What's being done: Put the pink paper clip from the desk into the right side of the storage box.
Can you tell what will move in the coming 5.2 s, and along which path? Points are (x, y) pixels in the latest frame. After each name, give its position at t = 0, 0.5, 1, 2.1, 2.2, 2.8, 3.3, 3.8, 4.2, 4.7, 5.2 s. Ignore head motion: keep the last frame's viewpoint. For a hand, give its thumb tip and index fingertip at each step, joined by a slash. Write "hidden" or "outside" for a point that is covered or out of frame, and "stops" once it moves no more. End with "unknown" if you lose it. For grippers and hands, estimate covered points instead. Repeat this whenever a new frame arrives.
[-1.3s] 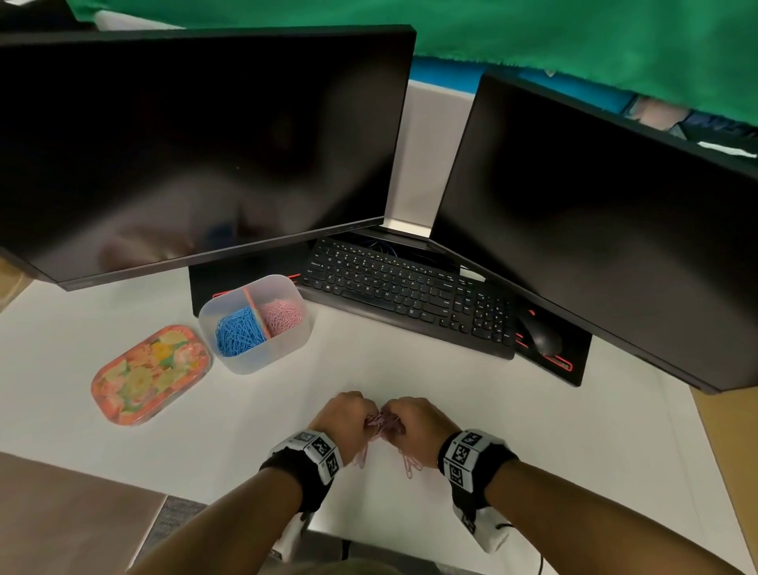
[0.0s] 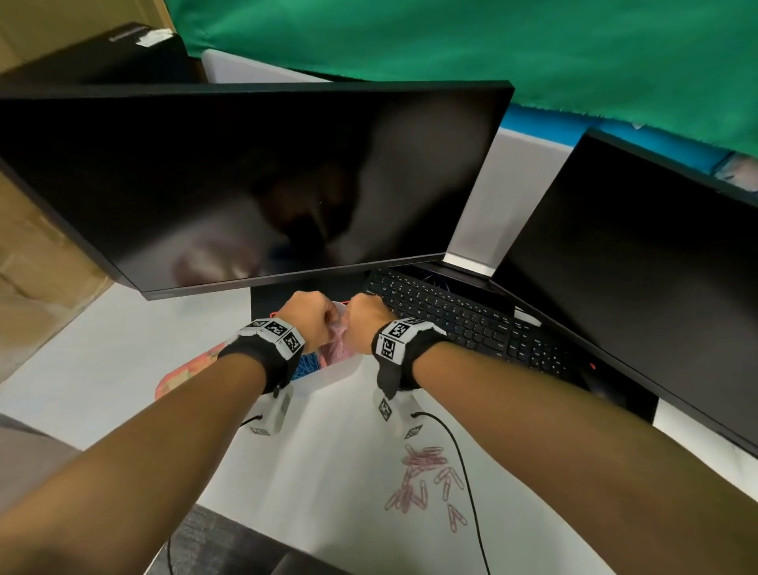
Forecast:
bunch of pink paper clips: (420, 477) (420, 477) (420, 477) (428, 463) (429, 458) (388, 388) (339, 329) hidden hidden hidden hidden
bunch of pink paper clips: hidden hidden hidden hidden hidden (422, 470) (422, 470) (422, 470) (422, 470) (441, 486) (424, 484)
left hand: (334, 331)/(335, 325) (364, 353)/(373, 348) (398, 508)/(401, 466) (421, 471)/(423, 466) (419, 463)/(423, 460) (385, 398)/(386, 398) (333, 337)/(341, 332) (357, 406)/(371, 402) (384, 461)/(396, 447) (427, 476)/(427, 468) (413, 476)/(418, 464)
right hand: (349, 334)/(351, 326) (413, 452)/(398, 411) (471, 507)/(464, 454) (427, 466)/(426, 461) (426, 463)/(424, 459) (390, 393)/(386, 398) (353, 333)/(339, 324) (399, 452)/(362, 421) (462, 467)/(429, 440) (446, 519)/(445, 478) (425, 503)/(429, 483)

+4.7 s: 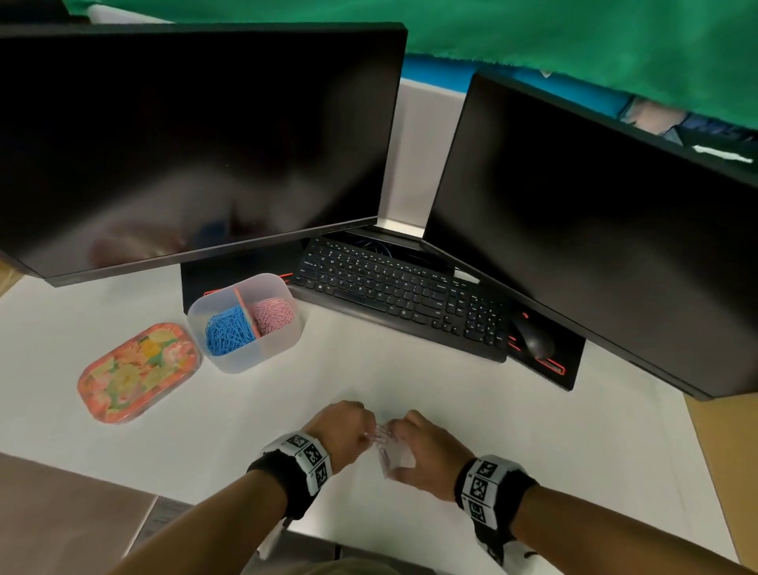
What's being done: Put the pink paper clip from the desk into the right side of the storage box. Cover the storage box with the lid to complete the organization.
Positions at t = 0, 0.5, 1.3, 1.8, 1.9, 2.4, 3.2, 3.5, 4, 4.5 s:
orange floral lid: (139, 372) (139, 372) (139, 372) (139, 372) (139, 372) (139, 372) (139, 372) (139, 372) (139, 372) (160, 352)
bunch of pink paper clips: (384, 440) (367, 440) (317, 366) (286, 318) (279, 308) hidden hidden hidden hidden hidden
left hand: (370, 432)/(371, 426) (356, 434)/(362, 422) (362, 422)/(358, 424) (291, 320)/(300, 330) (260, 296)/(266, 310) (268, 308)/(265, 320) (335, 413)/(332, 408) (307, 347)/(310, 352) (172, 315)/(171, 301) (165, 391)/(124, 334)
right hand: (387, 469)/(388, 432) (367, 456)/(373, 438) (365, 429)/(365, 426) (309, 335)/(307, 342) (288, 312)/(288, 317) (304, 331)/(299, 335) (367, 452)/(355, 447) (354, 409)/(345, 411) (289, 297)/(272, 311) (275, 301)/(279, 285)

